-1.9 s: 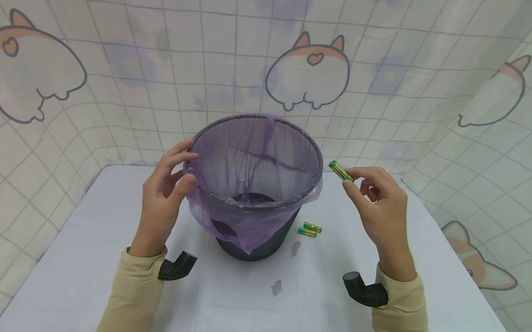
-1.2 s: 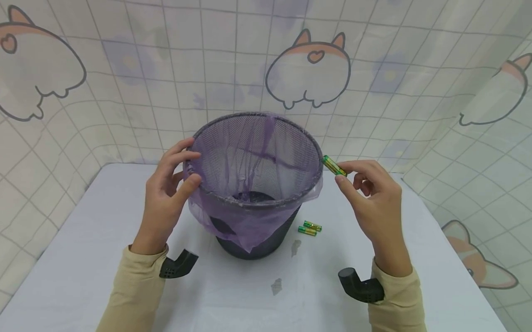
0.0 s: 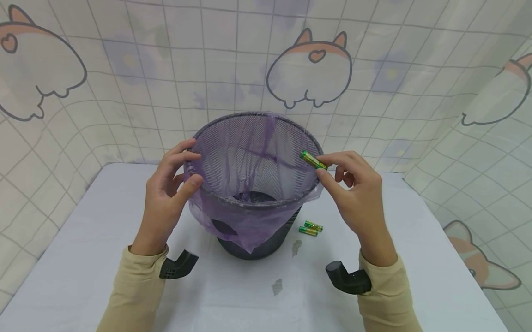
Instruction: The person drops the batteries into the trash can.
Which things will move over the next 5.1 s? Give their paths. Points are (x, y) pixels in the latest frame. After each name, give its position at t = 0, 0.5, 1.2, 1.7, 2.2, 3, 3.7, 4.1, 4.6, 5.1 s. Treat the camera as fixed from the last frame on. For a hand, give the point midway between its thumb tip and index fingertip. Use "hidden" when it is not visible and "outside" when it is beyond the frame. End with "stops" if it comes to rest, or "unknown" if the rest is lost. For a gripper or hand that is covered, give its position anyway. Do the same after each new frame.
green and yellow battery: (313, 161) (305, 159) (299, 171) hidden hidden hidden hidden hidden hidden hidden
right hand: (316, 166) (310, 164) (305, 163) (306, 164) (313, 166) (326, 172) (333, 179) (334, 184) (335, 189) (335, 193)

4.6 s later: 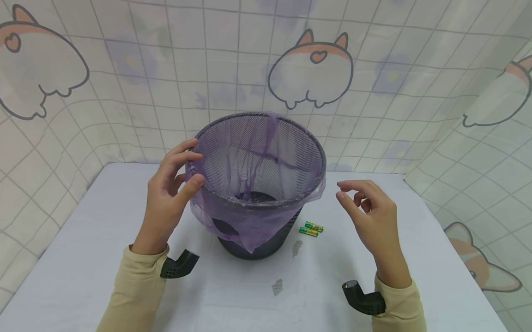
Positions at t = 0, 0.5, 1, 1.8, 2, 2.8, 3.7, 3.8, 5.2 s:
right hand: (337, 189) (336, 194) (334, 197) (330, 200) (329, 201) (324, 205) (319, 210) (319, 211) (319, 220)

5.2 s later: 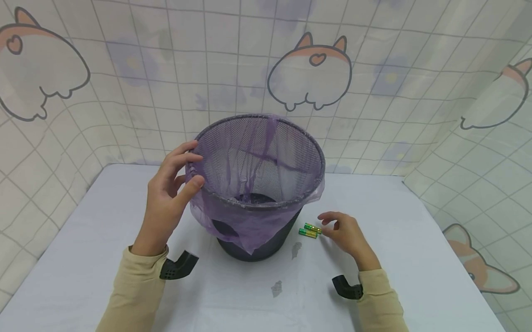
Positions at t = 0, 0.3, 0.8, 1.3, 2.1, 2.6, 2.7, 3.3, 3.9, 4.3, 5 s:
green and yellow battery: (313, 229) (313, 229) (313, 228) (314, 226) (317, 222) (319, 218) (319, 217) (322, 213) (322, 210) (323, 207) (326, 204)
right hand: (319, 222) (318, 224) (317, 226) (316, 225) (319, 220) (321, 217) (321, 216) (323, 212) (324, 208) (327, 205) (331, 202)

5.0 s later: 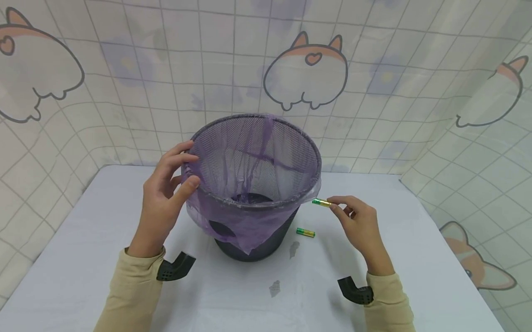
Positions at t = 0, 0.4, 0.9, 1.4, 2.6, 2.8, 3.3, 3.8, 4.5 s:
green and yellow battery: (323, 203) (325, 201) (328, 199) (330, 198) (334, 196) (335, 196) (337, 196) (336, 196) (341, 189)
right hand: (328, 202) (329, 200) (332, 199) (335, 198) (340, 197) (340, 197) (342, 198) (342, 198) (347, 190)

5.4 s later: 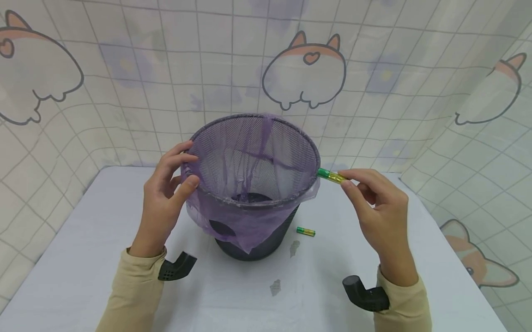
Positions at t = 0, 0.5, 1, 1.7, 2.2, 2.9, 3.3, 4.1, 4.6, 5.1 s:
green and yellow battery: (332, 176) (323, 173) (316, 170) (308, 172) (307, 171) hidden hidden hidden hidden hidden
right hand: (338, 178) (331, 175) (324, 172) (318, 172) (315, 171) (319, 173) (323, 177) (326, 184) (328, 190) (329, 197)

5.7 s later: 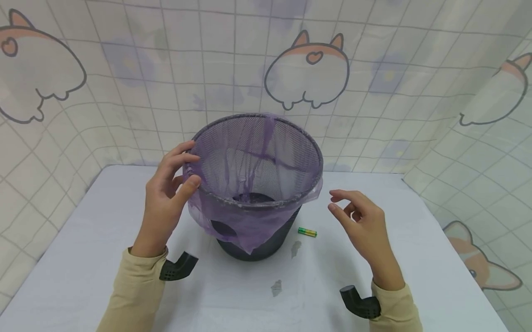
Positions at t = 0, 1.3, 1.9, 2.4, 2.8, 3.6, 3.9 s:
right hand: (328, 199) (321, 204) (318, 208) (316, 210) (314, 213) (312, 217) (310, 219)

